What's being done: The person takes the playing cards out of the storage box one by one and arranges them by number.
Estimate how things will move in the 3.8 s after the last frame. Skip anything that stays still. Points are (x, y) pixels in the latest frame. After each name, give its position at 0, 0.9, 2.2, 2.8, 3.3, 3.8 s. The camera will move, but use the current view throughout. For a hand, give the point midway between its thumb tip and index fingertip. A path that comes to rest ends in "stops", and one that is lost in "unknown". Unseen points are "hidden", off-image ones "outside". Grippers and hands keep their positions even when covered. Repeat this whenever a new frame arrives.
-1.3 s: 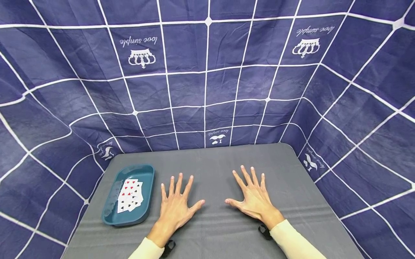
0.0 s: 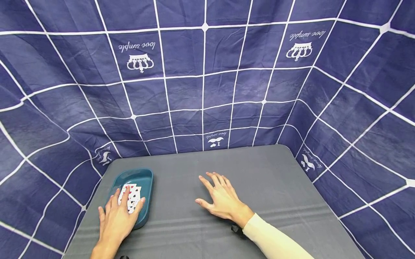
teal plastic storage box: (129, 198) (136, 197) (173, 191) (194, 191) (205, 191) (207, 191)
six of hearts card: (129, 191) (132, 192) (165, 186) (185, 185) (197, 185) (197, 184)
eight of spades card: (135, 196) (140, 194) (171, 188) (192, 189) (203, 189) (204, 188)
left hand: (131, 195) (109, 204) (151, 199) (179, 201) (192, 200) (193, 201)
right hand: (195, 190) (178, 199) (185, 205) (207, 207) (220, 208) (218, 197)

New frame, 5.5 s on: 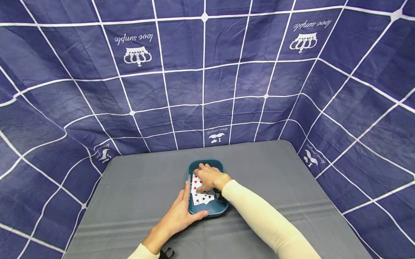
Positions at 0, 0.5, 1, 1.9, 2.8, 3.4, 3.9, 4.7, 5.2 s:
six of hearts card: (198, 181) (198, 182) (199, 183) (202, 179) (219, 159) (230, 154) stops
right hand: (191, 185) (190, 186) (192, 187) (195, 182) (216, 163) (227, 159) (227, 162) (227, 161) (227, 157)

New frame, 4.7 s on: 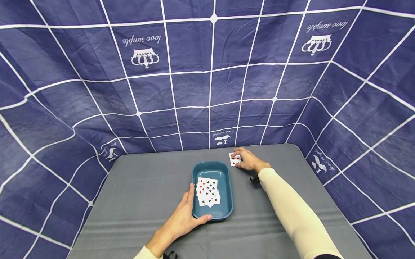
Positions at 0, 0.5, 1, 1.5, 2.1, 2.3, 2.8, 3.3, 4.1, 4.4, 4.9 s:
right hand: (233, 163) (233, 159) (229, 162) (218, 170) (205, 182) (203, 187) (205, 195) (204, 194) (204, 192) (205, 189) (211, 186)

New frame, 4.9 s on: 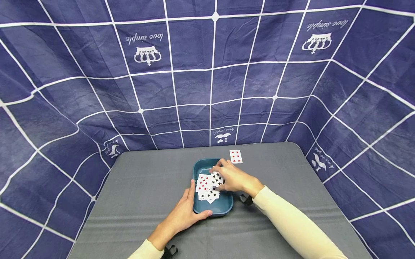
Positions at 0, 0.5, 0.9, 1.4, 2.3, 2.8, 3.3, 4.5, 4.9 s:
eight of spades card: (217, 179) (225, 178) (235, 182) (239, 188) (248, 203) (248, 206) (248, 207) (247, 210) (247, 210)
right hand: (211, 182) (221, 183) (231, 188) (236, 194) (245, 211) (246, 214) (245, 215) (229, 191) (214, 185)

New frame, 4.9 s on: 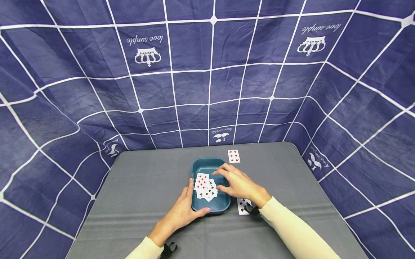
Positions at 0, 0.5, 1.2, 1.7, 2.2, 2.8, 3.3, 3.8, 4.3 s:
eight of diamonds card: (202, 182) (202, 182) (201, 183) (201, 184) (201, 183) (203, 179) (210, 177) (222, 179) (238, 181)
right hand: (212, 183) (199, 180) (194, 186) (195, 188) (196, 188) (197, 183) (203, 181) (216, 181) (233, 185)

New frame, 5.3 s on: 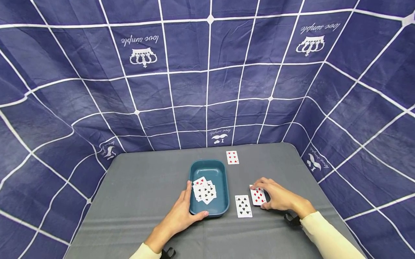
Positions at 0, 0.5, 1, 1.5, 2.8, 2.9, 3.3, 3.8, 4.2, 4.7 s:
eight of diamonds card: (258, 195) (263, 201) (266, 204) (266, 205) stops
right hand: (255, 201) (261, 208) (263, 210) (263, 211) (230, 186) (227, 185) (215, 184) (203, 188) (198, 195) (198, 199)

